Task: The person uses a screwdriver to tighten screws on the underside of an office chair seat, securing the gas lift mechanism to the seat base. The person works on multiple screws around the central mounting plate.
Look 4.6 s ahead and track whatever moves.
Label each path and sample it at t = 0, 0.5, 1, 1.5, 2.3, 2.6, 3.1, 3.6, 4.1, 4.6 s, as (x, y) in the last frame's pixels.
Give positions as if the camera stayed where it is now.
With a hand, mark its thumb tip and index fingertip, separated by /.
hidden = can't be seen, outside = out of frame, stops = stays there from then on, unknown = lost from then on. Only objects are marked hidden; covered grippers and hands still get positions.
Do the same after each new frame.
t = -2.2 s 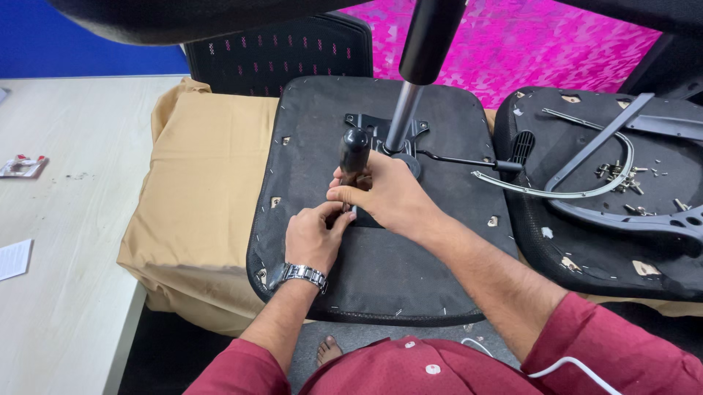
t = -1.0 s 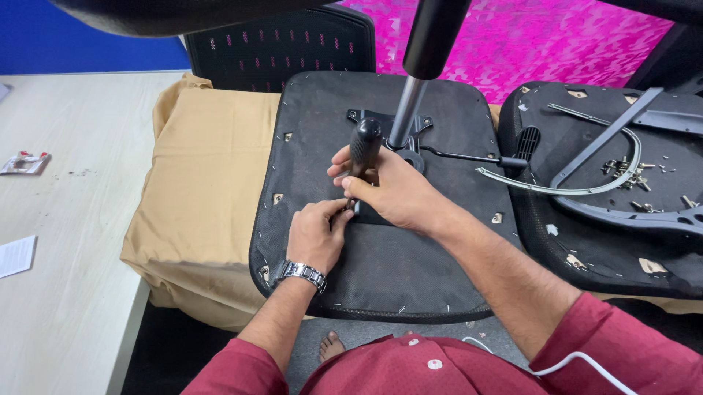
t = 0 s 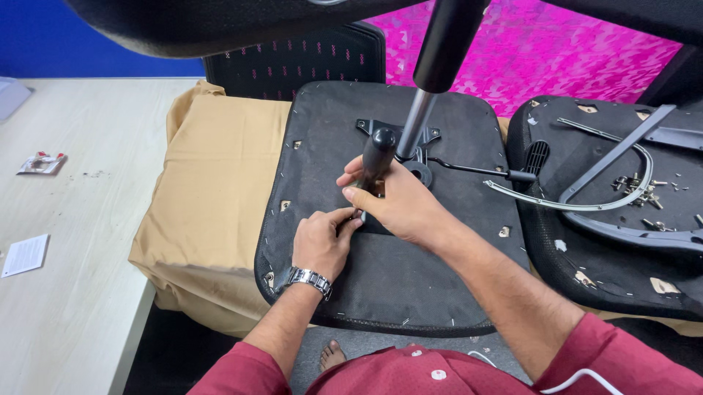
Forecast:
right hand: (348, 194)/(347, 174) (351, 195)/(351, 185) (347, 195)/(355, 188) (346, 199)/(342, 188) (349, 200)/(355, 185) (351, 193)/(351, 187) (347, 200)/(356, 196) (346, 189)/(345, 182) (348, 194)/(357, 186) (344, 201)/(341, 188)

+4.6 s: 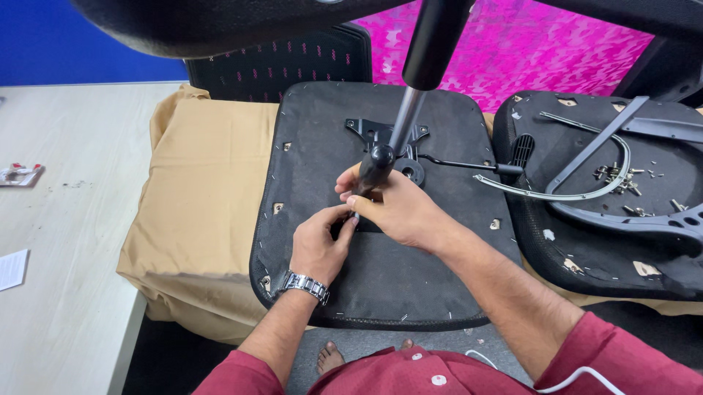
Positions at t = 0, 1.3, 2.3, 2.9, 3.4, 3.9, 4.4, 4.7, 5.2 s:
black-handled screwdriver: (371, 177) (366, 176) (370, 180) (367, 182) (357, 182) (361, 184) (367, 177) stops
right hand: (343, 201)/(338, 188) (343, 200)/(344, 187) (348, 206)/(353, 194) (344, 204)/(343, 199) (352, 208)/(356, 192) (347, 211)/(338, 199) (351, 205)/(357, 190) (348, 212)/(343, 199) (350, 203)/(356, 193)

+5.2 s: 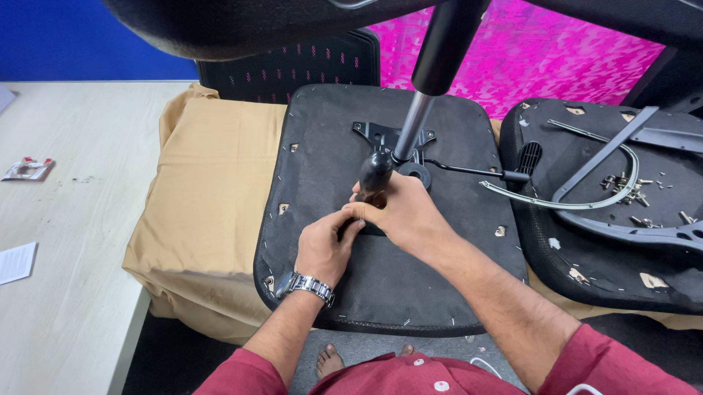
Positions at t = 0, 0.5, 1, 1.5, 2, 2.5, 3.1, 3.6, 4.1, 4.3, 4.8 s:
right hand: (354, 206)/(359, 196) (355, 213)/(361, 196) (353, 212)/(351, 203) (354, 209)/(363, 197) (350, 209)/(349, 189) (349, 204)/(352, 196) (346, 209)/(342, 188) (347, 203)/(352, 192) (347, 209)/(354, 202) (344, 203)/(344, 197) (345, 205)/(354, 195)

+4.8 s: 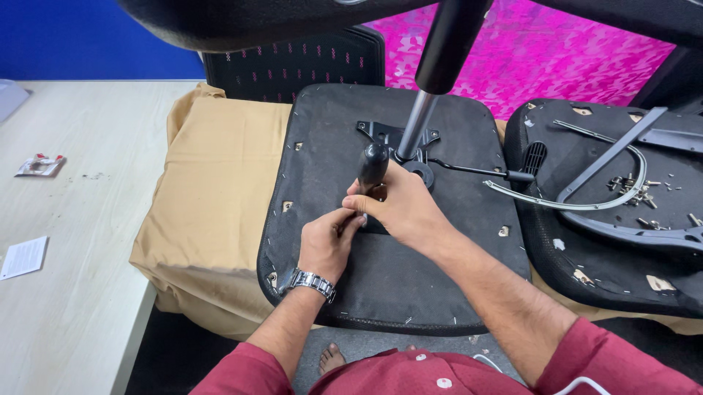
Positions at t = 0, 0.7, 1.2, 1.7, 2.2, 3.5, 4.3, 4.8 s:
right hand: (352, 200)/(361, 190) (356, 203)/(366, 190) (353, 198)/(347, 179) (358, 204)/(370, 188) (352, 204)/(353, 184) (356, 203)/(367, 196) (357, 208)/(370, 194) (352, 202)/(350, 190)

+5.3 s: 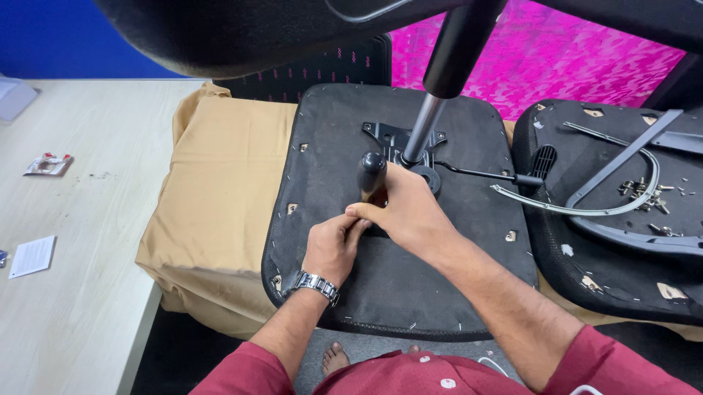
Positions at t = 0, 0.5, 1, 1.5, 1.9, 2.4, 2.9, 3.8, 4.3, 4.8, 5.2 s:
right hand: (359, 210)/(378, 198) (354, 213)/(355, 194) (360, 205)/(361, 188) (357, 213)/(370, 197) (354, 221)/(355, 199) (361, 212)/(366, 197) (353, 213)/(351, 193) (358, 215)/(372, 195) (358, 213)/(355, 200) (356, 217)/(360, 197) (359, 213)/(354, 200)

